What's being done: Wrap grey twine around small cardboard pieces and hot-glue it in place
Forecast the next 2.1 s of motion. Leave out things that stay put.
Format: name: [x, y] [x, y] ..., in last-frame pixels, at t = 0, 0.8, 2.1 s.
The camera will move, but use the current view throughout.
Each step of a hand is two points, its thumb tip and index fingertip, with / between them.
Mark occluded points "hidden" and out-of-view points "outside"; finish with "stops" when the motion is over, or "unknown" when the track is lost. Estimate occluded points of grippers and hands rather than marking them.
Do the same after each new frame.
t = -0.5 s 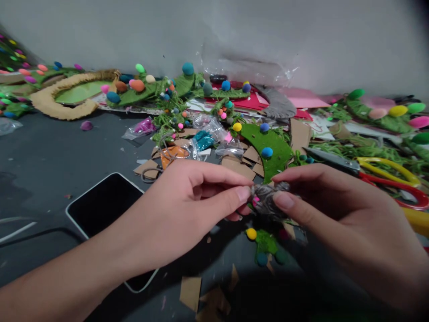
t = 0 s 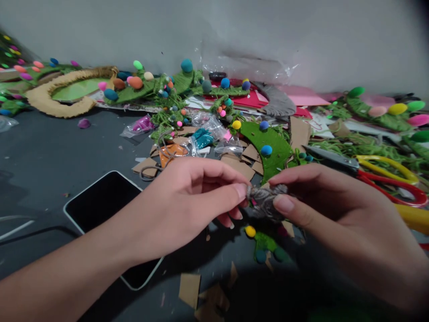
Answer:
twine-wrapped cardboard star: [266, 200] [264, 198] [279, 206]
left hand: [255, 189]/[265, 195] [252, 194]/[272, 189] [279, 215]/[281, 193]
right hand: [270, 203]/[273, 190] [267, 198]/[268, 188] [281, 200]/[281, 187]

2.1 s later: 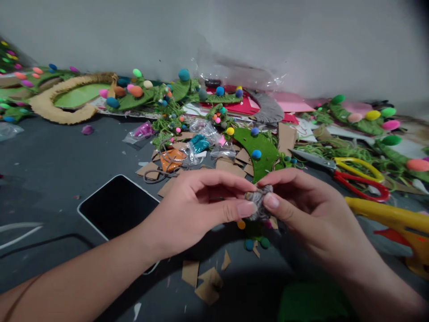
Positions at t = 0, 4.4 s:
twine-wrapped cardboard star: [259, 202] [261, 219]
yellow hot glue gun: [399, 224] [395, 266]
left hand: [258, 209]/[259, 192] [245, 220]/[264, 227]
right hand: [261, 198]/[261, 188] [348, 295]/[337, 278]

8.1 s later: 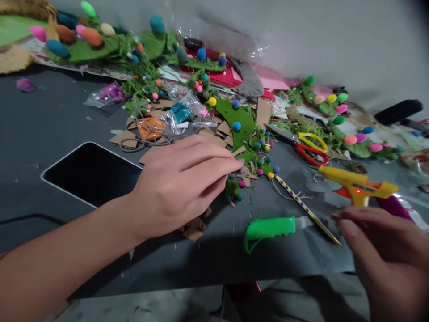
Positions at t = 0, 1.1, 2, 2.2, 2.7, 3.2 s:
twine-wrapped cardboard star: [244, 168] [232, 161] [236, 157] [238, 154] [226, 169] [207, 190]
left hand: [223, 174]/[244, 171] [231, 169]/[232, 156] [226, 156]/[233, 145] [227, 154]/[229, 144] [217, 170]/[214, 182] [180, 161]/[182, 164]
right hand: [323, 221]/[335, 212] [242, 169]/[239, 164] [255, 168]/[245, 157] [257, 167]/[247, 156] [243, 176]/[237, 170] [227, 191]/[216, 192]

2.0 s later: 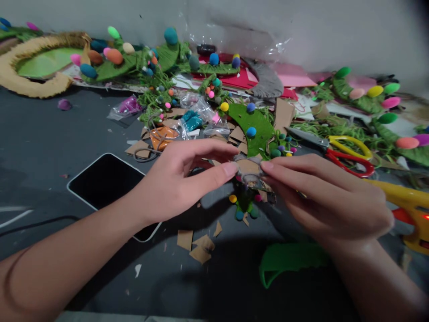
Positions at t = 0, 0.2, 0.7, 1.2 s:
twine-wrapped cardboard star: [249, 171] [252, 167] [238, 184] [217, 205]
left hand: [237, 170]/[245, 157] [238, 168]/[241, 155] [228, 185]/[224, 199] [188, 172]/[191, 175]
right hand: [273, 183]/[260, 172] [276, 182]/[263, 171] [258, 191]/[251, 186] [239, 208]/[227, 208]

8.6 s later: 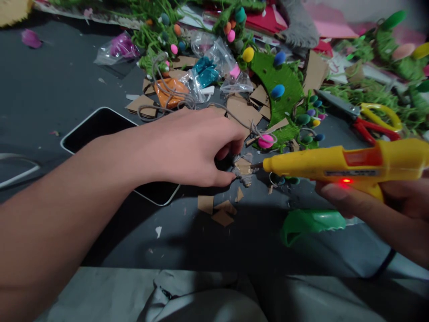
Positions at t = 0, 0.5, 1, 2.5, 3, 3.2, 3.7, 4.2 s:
length of grey twine: [225, 111] [225, 111] [225, 111] [237, 112] [255, 129] [260, 124] [279, 77] [286, 79]
left hand: [227, 173]/[229, 158] [228, 172]/[229, 158] [228, 173]/[229, 159] [220, 109]/[223, 110] [253, 129]/[259, 133] [254, 121]/[257, 126] [256, 89]/[269, 103] [229, 96]/[245, 90]

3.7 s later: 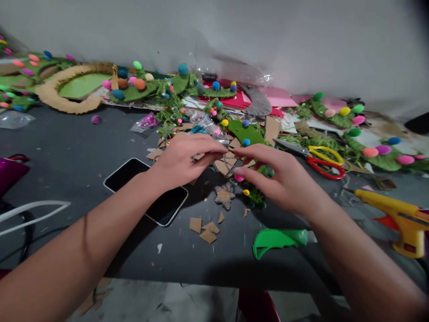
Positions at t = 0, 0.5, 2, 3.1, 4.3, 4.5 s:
length of grey twine: [229, 150] [235, 149] [229, 180] [219, 189] stops
left hand: [220, 154]/[230, 159] [209, 154]/[219, 150] [225, 184]/[222, 185] [214, 181]/[214, 184] unknown
right hand: [243, 171]/[234, 158] [268, 146]/[264, 154] [240, 181]/[242, 181] [239, 194]/[243, 198] [239, 202]/[232, 199] [240, 203]/[231, 201]

